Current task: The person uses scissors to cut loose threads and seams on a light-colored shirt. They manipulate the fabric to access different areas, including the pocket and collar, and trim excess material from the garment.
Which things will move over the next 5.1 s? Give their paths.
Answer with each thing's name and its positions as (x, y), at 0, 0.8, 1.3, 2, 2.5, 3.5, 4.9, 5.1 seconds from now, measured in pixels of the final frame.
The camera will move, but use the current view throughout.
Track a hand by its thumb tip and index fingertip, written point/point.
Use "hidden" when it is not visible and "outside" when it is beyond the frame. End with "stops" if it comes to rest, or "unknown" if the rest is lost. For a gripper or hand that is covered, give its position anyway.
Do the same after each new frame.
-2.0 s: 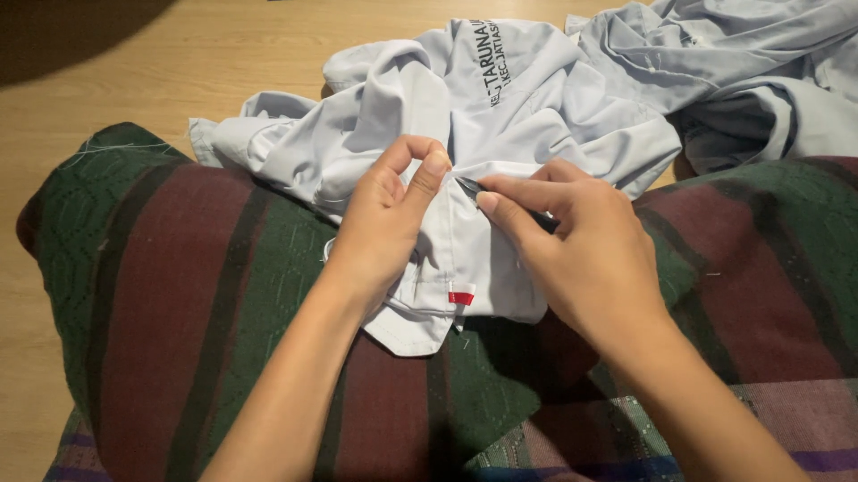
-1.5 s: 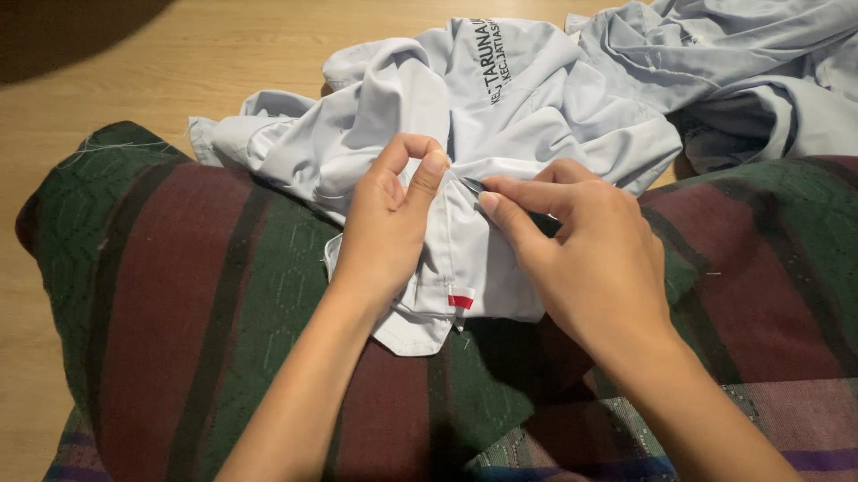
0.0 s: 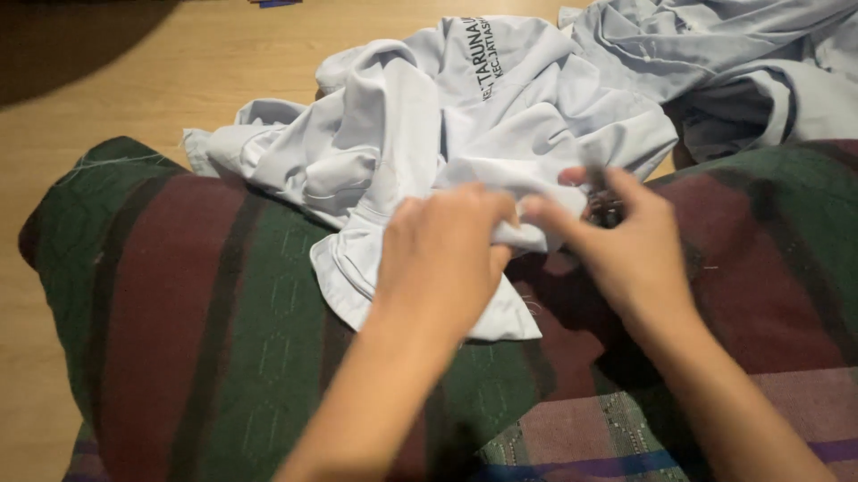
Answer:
pale blue shirt with black lettering: (436, 158) (447, 147) (447, 141) (446, 133) (430, 158) (420, 147) (410, 138) (410, 136)
black thread snips: (601, 195) (617, 186) (660, 161) (654, 180) (629, 228) (610, 208) (746, 170) (697, 166)
left hand: (497, 252)/(504, 222) (460, 257)/(470, 242) (427, 169)/(376, 217) (309, 173)/(364, 126) (453, 241)/(428, 242) (368, 131)/(380, 142) (469, 155)/(481, 164) (529, 211)/(492, 216)
right hand: (534, 216)/(557, 187) (555, 201)/(577, 186) (619, 148)/(616, 184) (609, 219)/(602, 162) (572, 224)/(580, 282) (573, 239)/(574, 241) (702, 149)/(700, 135) (649, 159)/(642, 154)

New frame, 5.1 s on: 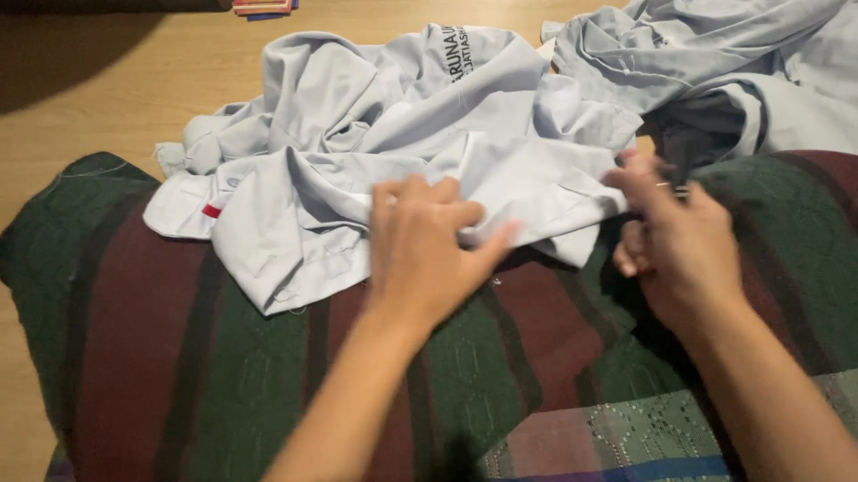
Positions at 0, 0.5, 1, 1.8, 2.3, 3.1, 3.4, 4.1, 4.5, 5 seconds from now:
pale blue shirt with black lettering: (395, 150) (414, 166) (413, 161) (419, 167) (391, 161) (409, 173) (398, 172) (398, 177) (408, 177) (387, 163)
black thread snips: (678, 179) (606, 202) (650, 184) (690, 172) (679, 163) (744, 120) (668, 168) (550, 165) (596, 127) (550, 143)
left hand: (514, 224)/(478, 229) (311, 128)/(338, 142) (426, 257)/(441, 234) (323, 196)/(345, 189) (586, 189)/(575, 213) (253, 109)/(258, 116) (261, 114)/(288, 136) (307, 112)/(342, 162) (394, 130)/(317, 50) (430, 170)/(429, 176)
right hand: (632, 173)/(625, 167) (575, 232)/(568, 191) (608, 220)/(603, 238) (661, 147)/(643, 182) (628, 202)/(606, 170) (672, 115)/(676, 162) (574, 189)/(593, 125) (490, 175)/(484, 168) (534, 125)/(531, 142) (504, 175)/(495, 130)

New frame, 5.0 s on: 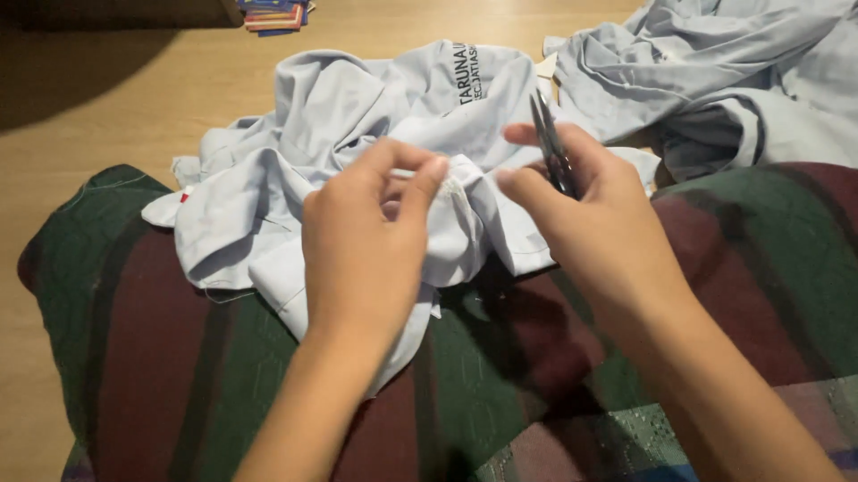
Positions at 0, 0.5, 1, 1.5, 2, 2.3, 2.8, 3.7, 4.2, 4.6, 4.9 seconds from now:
pale blue shirt with black lettering: (395, 167) (417, 170) (423, 171) (409, 182) (408, 172) (406, 177) (404, 169) (393, 178) (379, 149) (375, 153) (390, 180)
black thread snips: (554, 150) (496, 211) (497, 204) (586, 205) (595, 194) (538, 197) (520, 199) (633, 152) (665, 164) (610, 164) (702, 149)
left hand: (437, 175)/(436, 181) (412, 154)/(413, 171) (422, 149)/(432, 169) (331, 127)/(282, 15) (450, 215)/(453, 198) (420, 223)/(445, 192) (399, 198)/(412, 195) (325, 105)/(270, 30) (520, 188)/(509, 181) (497, 184)/(472, 162) (304, 98)/(306, 133)
right hand: (509, 180)/(501, 137) (469, 232)/(479, 180) (482, 215)/(478, 182) (533, 215)/(532, 194) (548, 195)/(548, 214) (470, 228)/(483, 170) (477, 215)/(480, 202) (600, 148)/(584, 194) (642, 134)/(613, 161) (556, 197)/(556, 190) (658, 152)/(649, 200)

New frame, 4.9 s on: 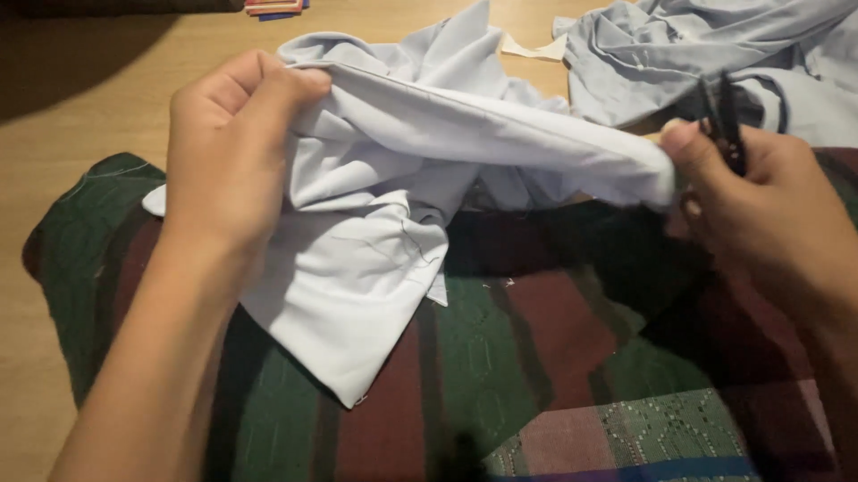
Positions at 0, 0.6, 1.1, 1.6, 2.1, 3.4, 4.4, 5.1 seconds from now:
pale blue shirt with black lettering: (395, 167) (375, 166) (373, 172) (367, 171) (367, 169) (360, 173) (360, 167) (346, 167)
black thread snips: (723, 129) (696, 110) (694, 112) (714, 104) (685, 120) (732, 193) (812, 179) (695, 178)
left hand: (304, 82)/(307, 119) (620, 222)/(606, 125) (627, 157)/(606, 157) (633, 198)/(605, 109) (605, 159)/(587, 154) (540, 117)/(517, 173) (528, 169)/(524, 181) (495, 175)/(489, 185)
right hand: (675, 133)/(665, 184) (651, 110)/(645, 163) (649, 101)/(647, 165) (672, 101)/(664, 160) (644, 114)/(643, 172) (659, 150)/(660, 133) (746, 147)/(742, 158) outside/(853, 158)

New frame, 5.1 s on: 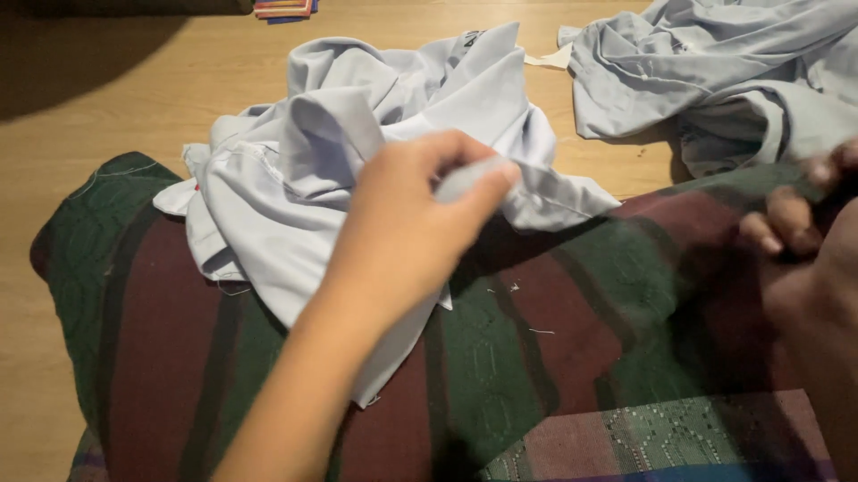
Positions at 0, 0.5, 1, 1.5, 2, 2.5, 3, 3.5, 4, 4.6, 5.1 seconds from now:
pale blue shirt with black lettering: (355, 167) (392, 181) (368, 169) (405, 182) (386, 177) (385, 179) (377, 172) (371, 170) (375, 174) (368, 172) (363, 172)
black thread snips: (699, 182) (628, 181) (735, 140) (739, 155) (836, 107) (721, 168) (800, 142) (745, 155) (711, 173) (673, 196) (750, 166)
left hand: (502, 177)/(496, 187) (434, 120)/(429, 117) (653, 216)/(562, 141) (493, 125)/(467, 163) (611, 116)/(590, 175) (589, 121)/(573, 180) (532, 142)/(530, 178) (538, 127)/(528, 164) (562, 139)/(547, 179) (482, 102)/(490, 166) (445, 104)/(478, 142)
right hand: outside/(855, 163) (595, 188)/(580, 203) (689, 137)/(661, 182) (691, 159)/(687, 187) (730, 118)/(764, 57) (631, 173)/(639, 167) (751, 120)/(727, 128) (614, 177)/(618, 144) (634, 163)/(627, 175) (580, 211)/(591, 161) (704, 144)/(677, 167)

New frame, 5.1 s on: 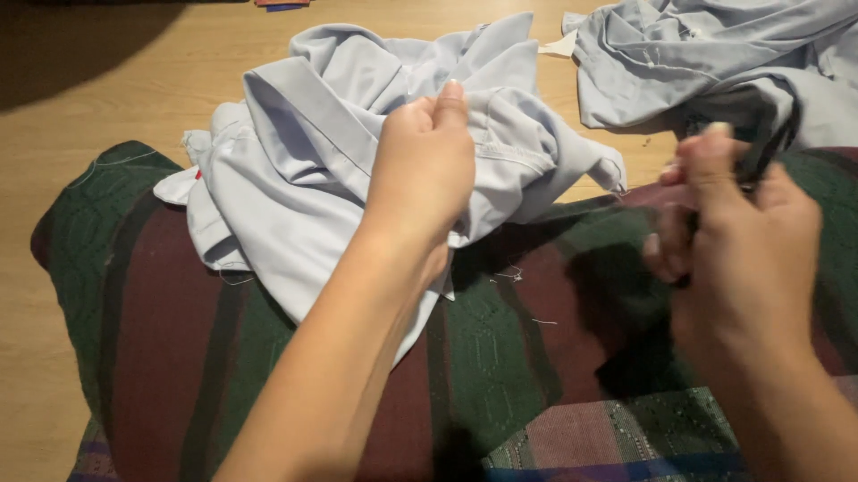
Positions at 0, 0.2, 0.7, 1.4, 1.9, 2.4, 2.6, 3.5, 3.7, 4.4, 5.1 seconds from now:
pale blue shirt with black lettering: (365, 161) (363, 160) (373, 160) (370, 168) (373, 165) (381, 169) (384, 169) (376, 178) stops
black thread snips: (761, 154) (780, 147) (674, 160) (618, 164) (629, 170) (652, 161) (676, 158) (653, 212) (599, 192) (645, 203) (637, 208)
left hand: (449, 90)/(482, 131) (438, 88)/(463, 111) (475, 82)/(499, 92) (519, 191)/(465, 127) (473, 156)/(453, 86) (561, 206)/(514, 158) (554, 214)/(533, 154) (527, 197)/(472, 131) (532, 187)/(467, 104) (555, 185)/(476, 106) (546, 173)/(473, 121)
right hand: (714, 131)/(685, 155) (743, 119)/(710, 170) (605, 151)/(606, 177) (564, 166)/(559, 163) (576, 155)/(591, 94) (589, 159)/(594, 173) (615, 154)/(612, 174) (600, 212)/(593, 176) (592, 220)/(583, 180) (609, 200)/(608, 168) (596, 219)/(602, 162)

